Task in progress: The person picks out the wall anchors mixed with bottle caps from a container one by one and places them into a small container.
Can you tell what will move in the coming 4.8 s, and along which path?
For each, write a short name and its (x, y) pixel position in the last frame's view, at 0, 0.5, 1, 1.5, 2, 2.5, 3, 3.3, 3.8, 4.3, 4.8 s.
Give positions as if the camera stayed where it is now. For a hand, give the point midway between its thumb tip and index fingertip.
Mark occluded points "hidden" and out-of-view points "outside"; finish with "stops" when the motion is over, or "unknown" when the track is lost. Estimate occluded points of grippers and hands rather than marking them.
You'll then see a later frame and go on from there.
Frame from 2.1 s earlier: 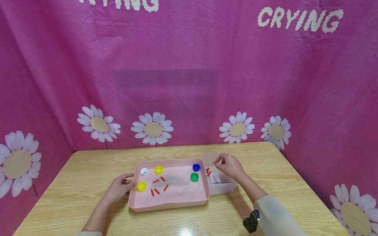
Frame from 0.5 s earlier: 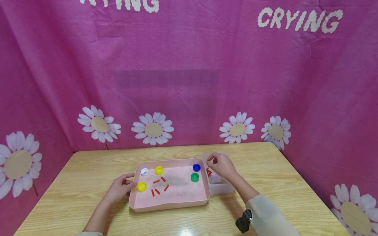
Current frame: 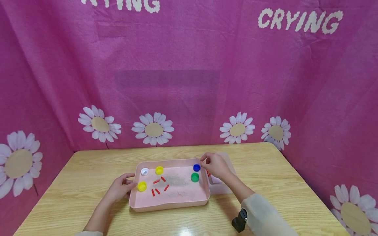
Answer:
red wall anchor: (167, 187) (167, 187) (167, 187) (167, 187) (167, 187) (166, 188) (166, 189) (166, 189) (168, 185) (175, 178) (182, 173)
right hand: (203, 161) (195, 163) (187, 167) (177, 176) (171, 182) (169, 185) (170, 186) (170, 186) (173, 184) (178, 176) (186, 171)

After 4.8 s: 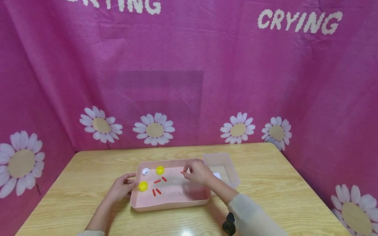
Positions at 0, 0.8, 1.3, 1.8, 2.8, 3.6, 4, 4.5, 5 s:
red wall anchor: (183, 172) (194, 166) (202, 164) (209, 164) (212, 165) (220, 175) stops
right hand: (186, 171) (197, 166) (204, 164) (211, 164) (214, 165) (214, 162) (209, 161) (201, 162) (192, 164)

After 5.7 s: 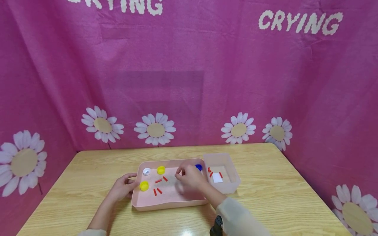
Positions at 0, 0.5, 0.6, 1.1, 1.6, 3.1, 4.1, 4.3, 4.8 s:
red wall anchor: (165, 178) (165, 178) (165, 178) (165, 178) (165, 178) (168, 172) (184, 166) (189, 164) (199, 162)
right hand: (179, 173) (172, 175) (171, 176) (171, 177) (168, 178) (174, 171) (190, 165) (194, 164) (203, 162)

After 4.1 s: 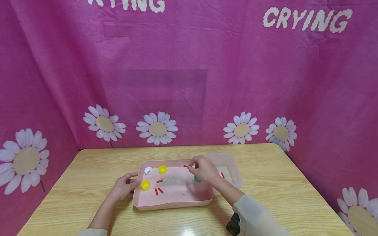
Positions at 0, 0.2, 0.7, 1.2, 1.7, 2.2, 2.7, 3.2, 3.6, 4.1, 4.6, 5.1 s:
red wall anchor: (186, 166) (191, 164) (201, 162) (211, 162) (216, 161) (215, 159) (215, 158) (215, 170) stops
right hand: (191, 166) (196, 164) (205, 162) (215, 162) (219, 161) (219, 160) (219, 159) (218, 158) (214, 157) (207, 156) (200, 158) (190, 162)

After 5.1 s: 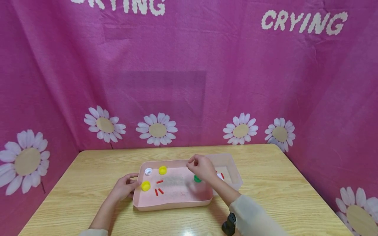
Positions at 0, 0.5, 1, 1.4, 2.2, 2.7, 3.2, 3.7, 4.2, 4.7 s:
red wall anchor: (161, 191) (161, 191) (161, 191) (161, 191) (161, 190) (162, 189) (165, 185) (168, 182) (172, 182) (178, 179)
right hand: (190, 162) (179, 171) (170, 179) (166, 185) (165, 189) (167, 187) (171, 183) (173, 180) (178, 180) (183, 177)

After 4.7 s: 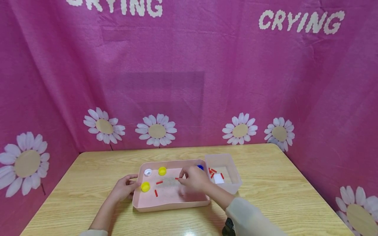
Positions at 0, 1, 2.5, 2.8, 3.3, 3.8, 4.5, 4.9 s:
red wall anchor: (178, 179) (193, 169) (213, 170) (213, 170) (218, 179) hidden hidden hidden
right hand: (182, 177) (197, 169) (217, 169) (217, 170) (217, 166) (215, 165) (202, 164) (195, 166)

